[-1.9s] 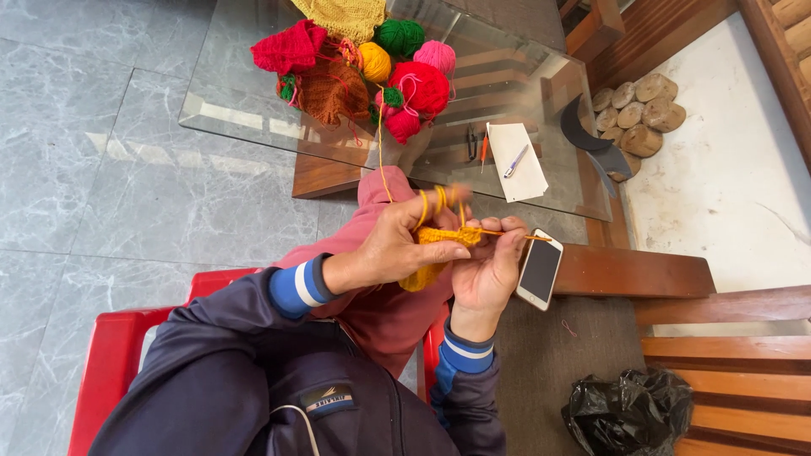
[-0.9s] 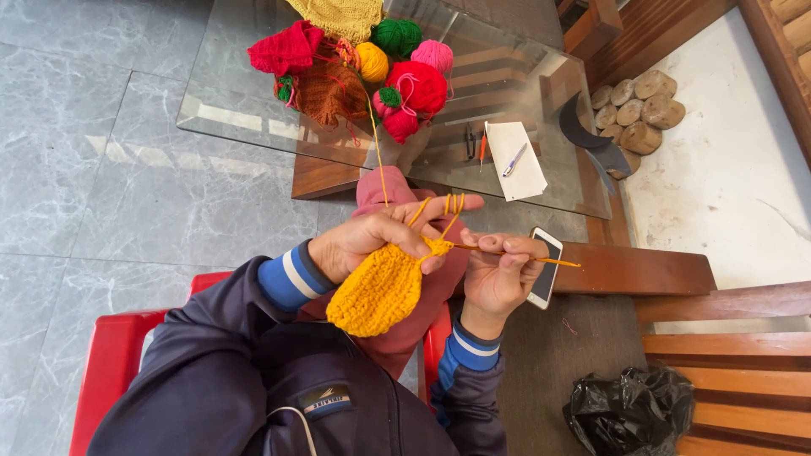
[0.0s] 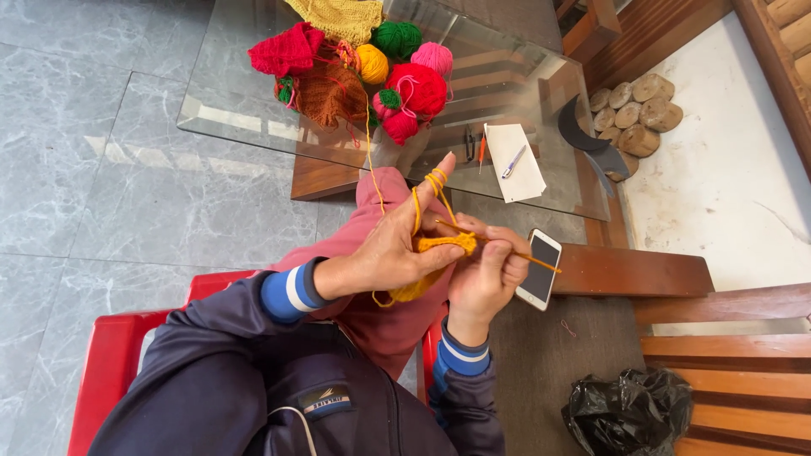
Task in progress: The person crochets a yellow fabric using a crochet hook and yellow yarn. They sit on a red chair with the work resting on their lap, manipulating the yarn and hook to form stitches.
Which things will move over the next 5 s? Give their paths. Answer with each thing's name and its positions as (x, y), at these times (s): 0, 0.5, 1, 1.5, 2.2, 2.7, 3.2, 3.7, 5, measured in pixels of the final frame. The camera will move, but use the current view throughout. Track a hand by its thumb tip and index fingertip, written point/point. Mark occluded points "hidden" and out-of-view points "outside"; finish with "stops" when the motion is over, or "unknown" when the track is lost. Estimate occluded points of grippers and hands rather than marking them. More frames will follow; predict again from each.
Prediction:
yellow crocheted fabric: (428, 263) (424, 282) (402, 261) (413, 238) (401, 268) (430, 253) (428, 244) (413, 274) (466, 270)
orange-gold crochet hook: (499, 246) (515, 273) (515, 249) (501, 266) (504, 292) (513, 255) (476, 256) (513, 282) (541, 273)
left hand: (462, 258)/(455, 161) (465, 259)/(471, 186) (445, 244)/(466, 182) (444, 235)/(465, 187) (447, 243)/(464, 192) (456, 253)/(466, 178) (462, 248)/(450, 163) (454, 250)/(461, 165) (429, 201)/(402, 203)
right hand: (504, 246)/(487, 238) (509, 266)/(498, 252) (520, 246)/(504, 240) (488, 251)/(476, 241) (507, 294)/(499, 275) (514, 252)/(495, 249) (460, 243)/(469, 232) (518, 284)/(499, 268) (561, 273)/(542, 274)

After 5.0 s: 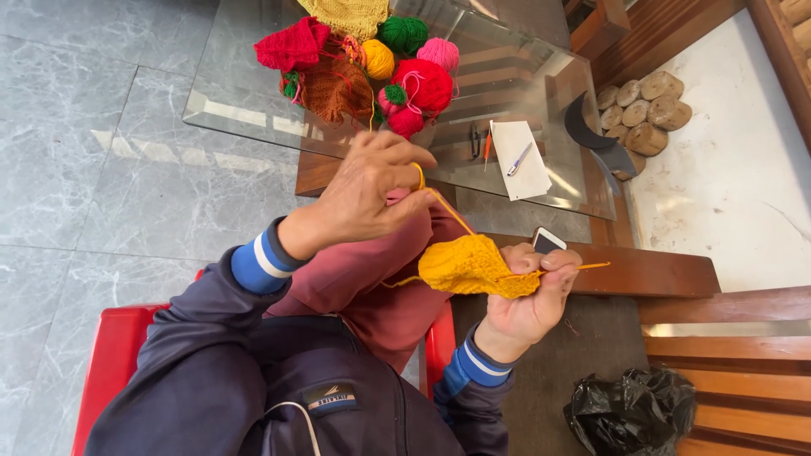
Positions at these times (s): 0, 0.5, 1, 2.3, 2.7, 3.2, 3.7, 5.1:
yellow crocheted fabric: (471, 267) (455, 278) (431, 272) (414, 276) (404, 277) (429, 274) (424, 266) (423, 265)
orange-gold crochet hook: (547, 271) (533, 289) (537, 274) (529, 288) (537, 289) (496, 279) (529, 252) (532, 267)
left hand: (436, 197)/(409, 199) (493, 255)/(470, 138) (473, 256)/(465, 145) (467, 265)/(473, 154) (453, 259)/(488, 181) (477, 252)/(467, 162) (462, 253)/(481, 183) (464, 248)/(484, 197)
right hand: (568, 271)/(549, 272) (534, 271)/(524, 270) (544, 276)/(524, 260) (534, 290)/(518, 274) (553, 297)/(531, 282) (483, 257)/(488, 248) (549, 256)/(527, 248) (542, 268)/(519, 258)

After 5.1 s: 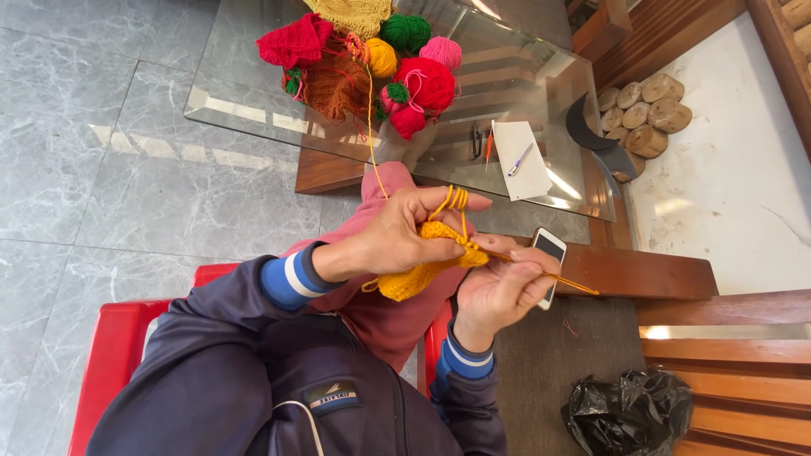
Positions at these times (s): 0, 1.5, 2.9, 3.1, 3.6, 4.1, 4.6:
yellow crocheted fabric: (423, 266) (431, 266) (432, 270) (447, 263) (460, 275) stops
orange-gold crochet hook: (532, 270) (537, 284) (503, 241) (506, 235) (517, 248) stops
left hand: (464, 250)/(485, 199) (467, 243)/(483, 201) (467, 252)/(467, 215) (475, 247)/(472, 219) (433, 187)/(442, 118) (452, 229)/(480, 157) (451, 256)/(492, 205)
right hand: (542, 271)/(519, 261) (547, 289)/(525, 273) (509, 236)/(491, 239) (537, 230)/(516, 232) (545, 237)/(526, 242) (538, 237)/(520, 242) (542, 238)/(519, 241)

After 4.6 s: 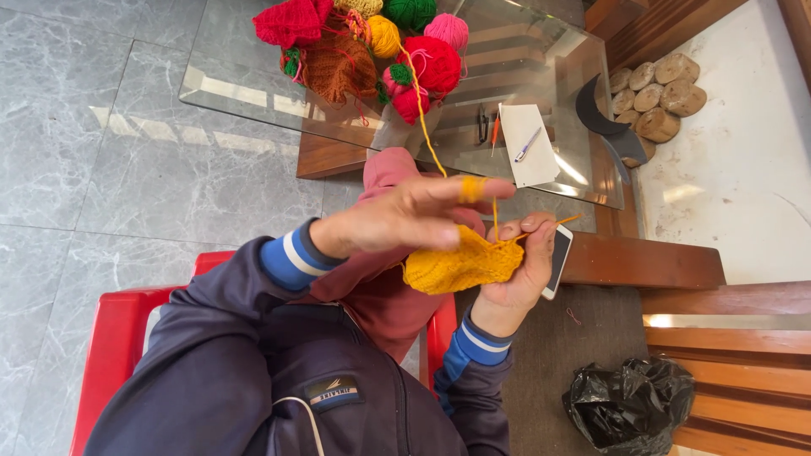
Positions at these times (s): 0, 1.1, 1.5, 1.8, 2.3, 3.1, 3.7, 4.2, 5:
yellow crocheted fabric: (461, 263) (430, 263) (429, 259) (415, 269) (412, 271) (419, 267) (466, 254) (471, 252) (469, 264)
orange-gold crochet hook: (522, 236) (512, 259) (534, 279) (532, 294) (528, 297) (547, 274) (540, 234) (550, 239) (538, 250)
left hand: (459, 248)/(502, 194) (479, 246)/(484, 157) (474, 237)/(490, 166) (463, 243)/(496, 181) (453, 240)/(492, 191) (466, 246)/(490, 208) (472, 251)/(502, 212) (458, 212)/(438, 208) (454, 294)/(497, 169)
right hand: (552, 228)/(528, 230) (509, 263)/(497, 240) (544, 280)/(528, 261) (543, 296)/(524, 274) (541, 307)/(522, 285) (568, 281)/(537, 265) (556, 235)/(536, 237) (563, 238)/(545, 240) (548, 246)/(528, 248)

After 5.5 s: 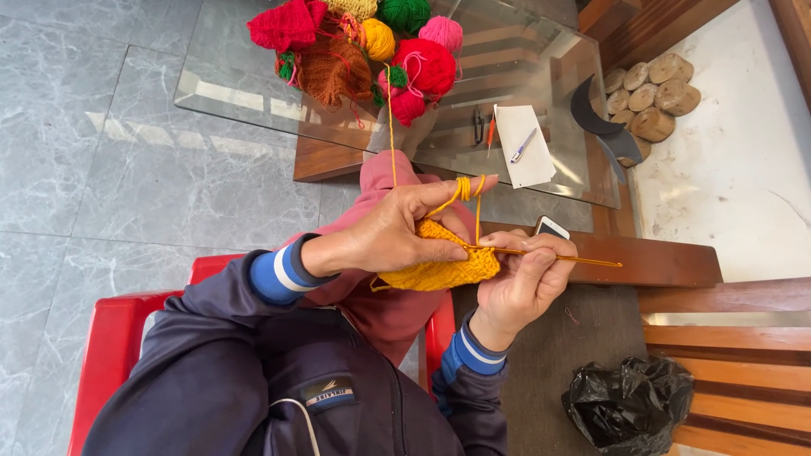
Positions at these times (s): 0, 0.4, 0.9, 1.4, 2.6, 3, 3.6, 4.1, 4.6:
yellow crocheted fabric: (433, 266) (423, 261) (442, 236) (425, 263) (458, 274) (468, 295) (456, 274) (432, 265) (421, 271)
orange-gold crochet hook: (545, 256) (542, 255) (523, 281) (507, 290) (545, 270) (553, 276) (528, 281) (537, 277) (549, 283)
left hand: (467, 259)/(491, 178) (458, 255)/(488, 179) (468, 235)/(489, 184) (465, 244)/(476, 170) (439, 273)/(491, 160) (450, 225)/(469, 145) (500, 252)/(475, 136) (477, 254)/(468, 132) (468, 254)/(494, 156)
right hand: (555, 254)/(533, 251) (548, 252)/(528, 248) (515, 276)/(486, 248) (507, 295)/(500, 268) (563, 270)/(540, 268) (567, 273)/(551, 275) (526, 273)/(520, 257) (550, 287)/(525, 264) (566, 290)/(540, 278)

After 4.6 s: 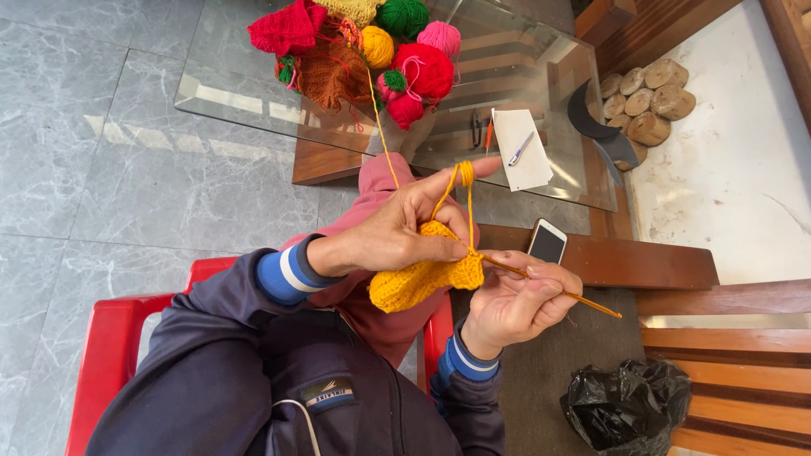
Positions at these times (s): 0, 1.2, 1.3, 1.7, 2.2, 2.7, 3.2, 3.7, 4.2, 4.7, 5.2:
yellow crocheted fabric: (421, 274) (426, 277) (433, 276) (412, 293) (436, 273) (415, 294) (442, 269) (417, 294) (452, 262) (491, 267) (474, 268)
orange-gold crochet hook: (547, 285) (535, 303) (540, 301) (534, 312) (541, 308) (542, 311) (545, 271) (544, 285) (524, 261) (567, 286) (532, 297)
left hand: (466, 256)/(492, 160) (470, 254)/(495, 170) (473, 259)/(495, 169) (457, 254)/(494, 182) (469, 265)/(498, 181) (455, 257)/(502, 198) (475, 251)/(501, 185) (460, 260)/(504, 206) (483, 262)/(502, 190) (457, 232)/(435, 227) (499, 271)/(509, 172)
right hand: (564, 293)/(539, 280) (548, 312)/(528, 289) (551, 308)/(531, 285) (549, 324)/(527, 297) (547, 313)/(527, 291) (560, 322)/(534, 298) (558, 276)/(540, 265) (558, 294)/(537, 276) (533, 266)/(513, 255) (583, 293)/(558, 277) (533, 298)/(536, 279)

